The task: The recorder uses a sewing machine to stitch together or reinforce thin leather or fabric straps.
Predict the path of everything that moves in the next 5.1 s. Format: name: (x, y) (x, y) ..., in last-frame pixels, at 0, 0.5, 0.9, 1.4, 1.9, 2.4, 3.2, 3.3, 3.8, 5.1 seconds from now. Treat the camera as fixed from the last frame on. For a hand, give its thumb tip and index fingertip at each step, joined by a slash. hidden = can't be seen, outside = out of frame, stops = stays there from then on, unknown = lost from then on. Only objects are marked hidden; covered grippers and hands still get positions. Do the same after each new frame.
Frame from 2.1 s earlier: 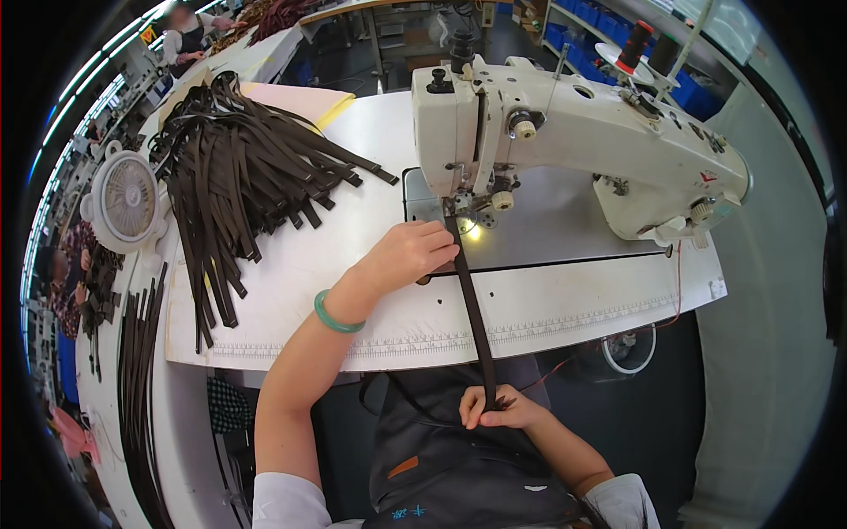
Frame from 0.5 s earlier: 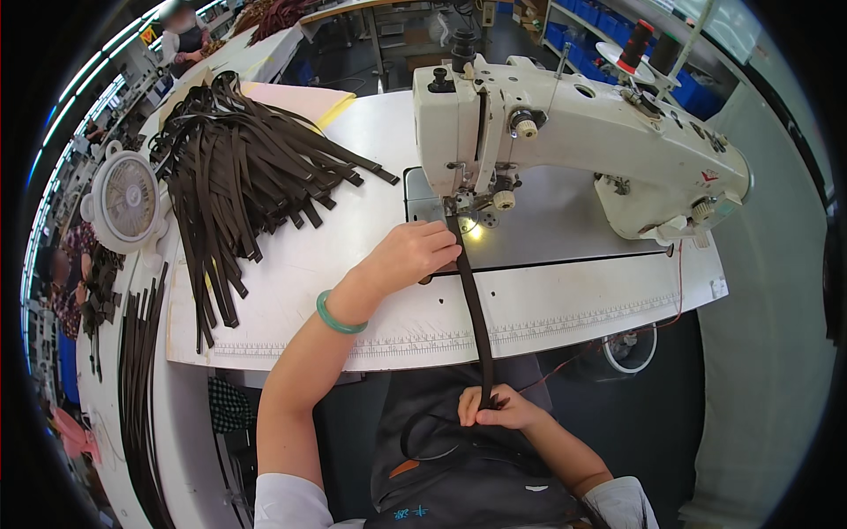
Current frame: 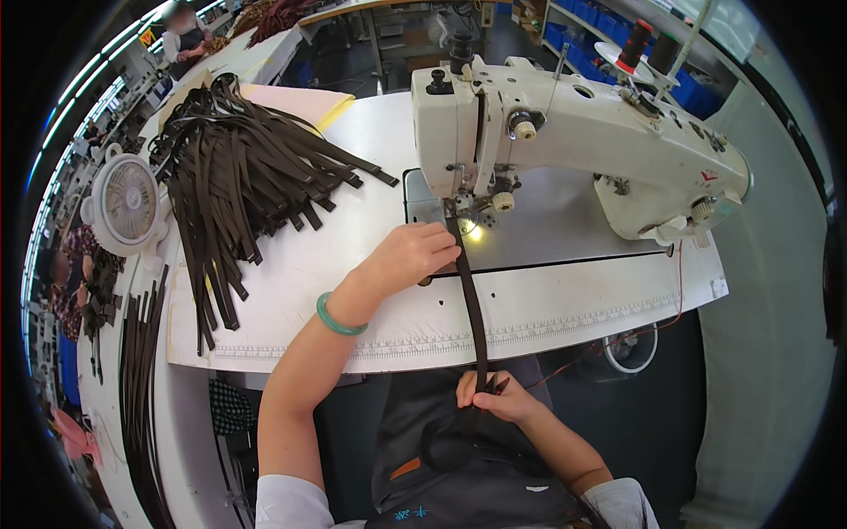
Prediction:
dark brown strap: (478, 331) (479, 328) (478, 323) (478, 314) (477, 305) (468, 275) (458, 237) (456, 235) (457, 224) (437, 189)
thread snips on a red cord: (499, 386) (503, 401) (506, 414) (506, 396) (511, 383) (551, 326) (509, 286) (506, 287) (493, 257) hidden
left hand: (446, 262)/(454, 252) (446, 262)/(454, 251) (444, 262)/(453, 251) (446, 264)/(455, 253) (449, 265)/(457, 255) (441, 265)/(452, 254) (447, 280)/(454, 271) (446, 279)/(454, 271) (446, 250)/(450, 240) (440, 208)/(447, 204)
right hand: (474, 401)/(468, 405) (482, 416)/(472, 420) (491, 430)/(479, 436) (493, 410)/(471, 413) (502, 390)/(465, 387) (519, 320)/(515, 311) (498, 284)/(478, 275) (496, 283)/(476, 276) (495, 252)/(469, 241) (751, 185)/(745, 186)

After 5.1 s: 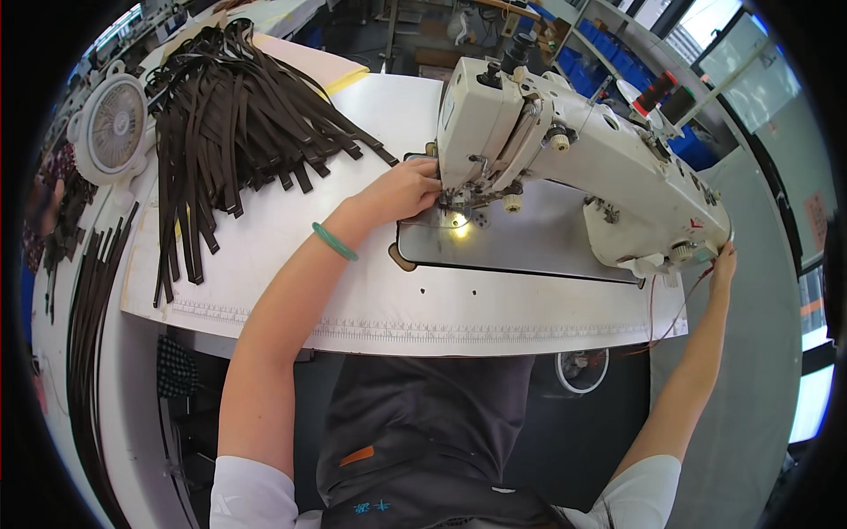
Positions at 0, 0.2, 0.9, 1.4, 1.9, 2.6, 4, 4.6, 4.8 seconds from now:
dark brown strap: (433, 179) (385, 125) (359, 143) (362, 142) (366, 139) (361, 140) (377, 164) (387, 321) (458, 348)
left hand: (432, 198)/(439, 195) (426, 206)/(419, 201) (427, 215)/(432, 213) (423, 221)/(438, 216) (424, 222)/(438, 217) (419, 218)/(431, 214) (443, 250)/(440, 250) (435, 362)/(438, 345) (432, 414)/(447, 386)
right hand: (727, 239)/(720, 240) (724, 242)/(715, 244) (722, 237)/(716, 241) (723, 247)/(714, 245) (715, 256)/(707, 253) (728, 240)/(723, 239) (702, 273)/(696, 265) (457, 274)/(437, 263) (458, 283)/(444, 272)

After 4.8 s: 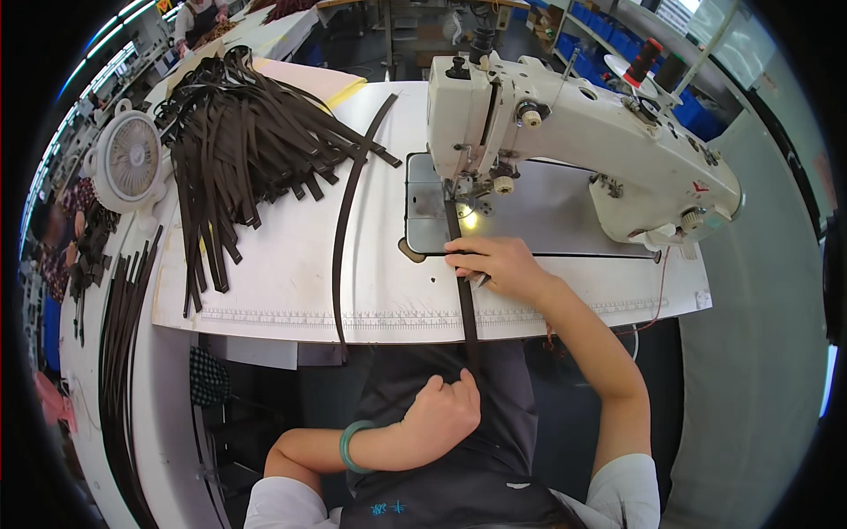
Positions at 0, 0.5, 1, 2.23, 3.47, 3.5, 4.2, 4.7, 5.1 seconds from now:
dark brown strap: (471, 337) (471, 327) (466, 316) (469, 301) (456, 300) (456, 300) (454, 247) (451, 241) (455, 248)
dark brown strap: hidden hidden hidden (179, 274) (254, 373) (242, 380) (398, 317) (412, 310) (413, 319)
thread snips on a red cord: (480, 279) (488, 299) (487, 300) (490, 293) (479, 298) stops
left hand: (451, 404)/(463, 375) (464, 416)/(461, 416) (403, 360)/(397, 340) (164, 283)/(163, 277) (269, 379)/(262, 360) (257, 375)/(247, 350) (421, 254)/(439, 239) (444, 259)/(450, 239) (445, 257)/(449, 237)
right hand: (467, 274)/(452, 264) (480, 291)/(462, 286) (484, 293)/(463, 285) (488, 288)/(462, 278) (463, 291)/(453, 281) stops

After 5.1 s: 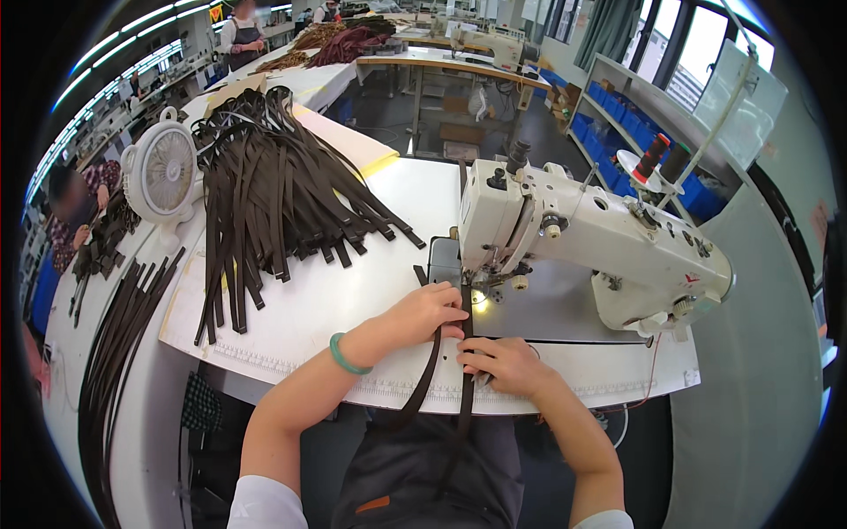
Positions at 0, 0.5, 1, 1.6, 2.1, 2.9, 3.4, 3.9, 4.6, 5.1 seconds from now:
dark brown strap: (468, 328) (469, 329) (470, 323) (469, 323) (468, 305) (466, 296) (461, 277) (450, 270) (461, 276) (457, 275)
thread snips on a red cord: (486, 378) (483, 378) (485, 377) (485, 380) (489, 379) (495, 342) (507, 346) (683, 297) hidden hidden
left hand: (458, 335)/(465, 317) (457, 335)/(465, 316) (456, 333)/(464, 316) (455, 335)/(465, 314) (456, 335)/(463, 311) (449, 321)/(462, 312) (452, 298)/(453, 296) (451, 287)/(458, 267) stops
right hand: (475, 369)/(466, 362) (475, 367)/(467, 360) (472, 369)/(466, 361) (473, 369)/(468, 359) (479, 370)/(469, 360) (490, 335)/(479, 327) (500, 339)/(494, 327) (695, 290)/(695, 278) (735, 291)/(728, 289) (731, 287)/(725, 288)

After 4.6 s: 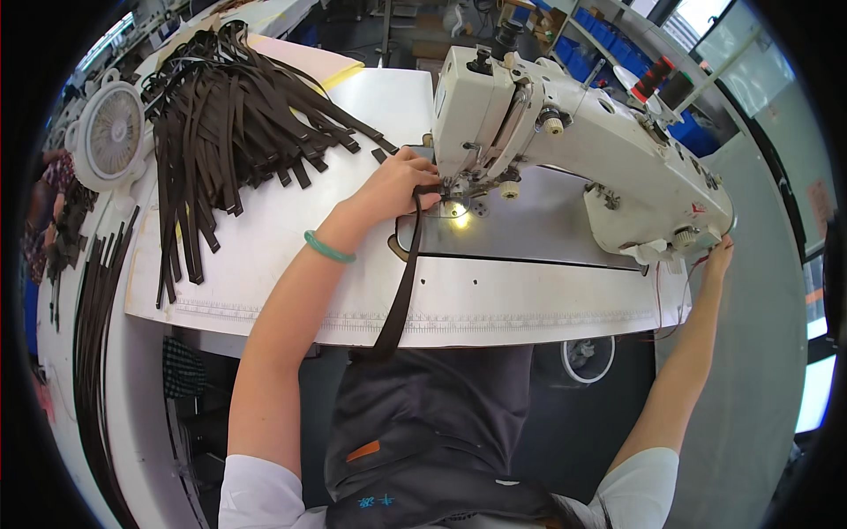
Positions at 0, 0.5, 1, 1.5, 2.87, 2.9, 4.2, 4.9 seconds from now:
dark brown strap: (431, 189) (427, 188) (432, 193) (430, 188) (418, 105) stops
dark brown strap: (397, 317) (395, 316) (406, 319) (398, 314) (413, 315) (416, 317) stops
sewing machine handwheel: (731, 222) (727, 218) (762, 225) (725, 219) stops
left hand: (428, 201)/(434, 184) (426, 199)/(431, 184) (434, 201)/(439, 185) (427, 202)/(431, 184) (431, 256)/(427, 218) (433, 254)/(430, 217) (423, 228)/(431, 204) (423, 228)/(433, 209)
right hand: (723, 230)/(716, 227) (720, 225)/(713, 226) (735, 221)/(737, 220) (723, 229)/(717, 226) (717, 228)/(711, 225) (717, 229)/(711, 225) (711, 232)/(704, 227) (711, 236)/(703, 233)

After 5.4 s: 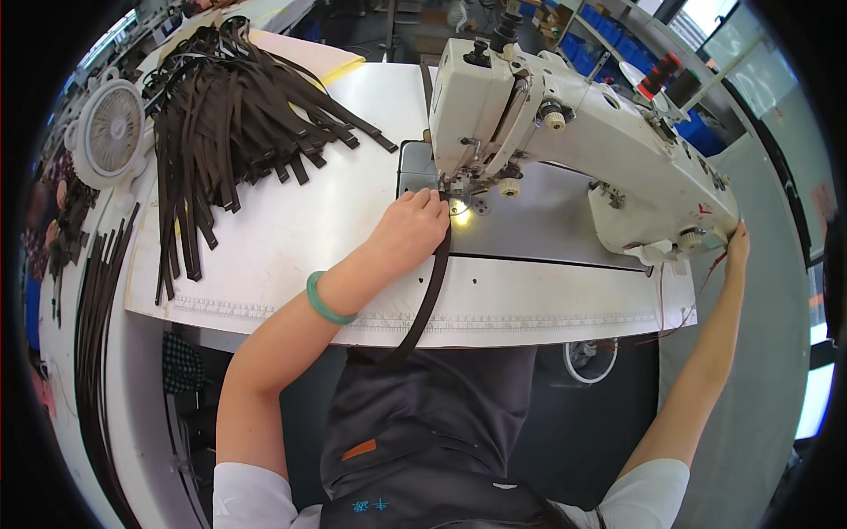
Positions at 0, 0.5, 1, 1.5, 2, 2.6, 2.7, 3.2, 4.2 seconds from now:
dark brown strap: (426, 87) hidden hidden hidden (416, 101) (223, 75) (180, 101) (105, 429) hidden
dark brown strap: (423, 315) (432, 319) (447, 302) (440, 314) (440, 314) (440, 314) (440, 314) (469, 298) (456, 329)
thread snips on a red cord: hidden hidden (609, 272) (572, 269) (430, 197) (415, 199) (429, 232) (449, 285) (481, 374)
left hand: (423, 226)/(437, 202) (425, 245)/(428, 241) (428, 252)/(439, 246) (412, 130)/(403, 119) (412, 163)/(411, 155) (109, 183)/(117, 163) (55, 275)/(56, 254) (113, 486)/(107, 471) (430, 238)/(436, 232)
right hand: (734, 220)/(728, 226) (733, 256)/(721, 250) (597, 264)/(584, 268) (571, 273)/(570, 268) (435, 188)/(418, 197) (405, 203)/(413, 222) (403, 239)/(429, 265) (441, 345)/(433, 350) (461, 383)/(442, 387)

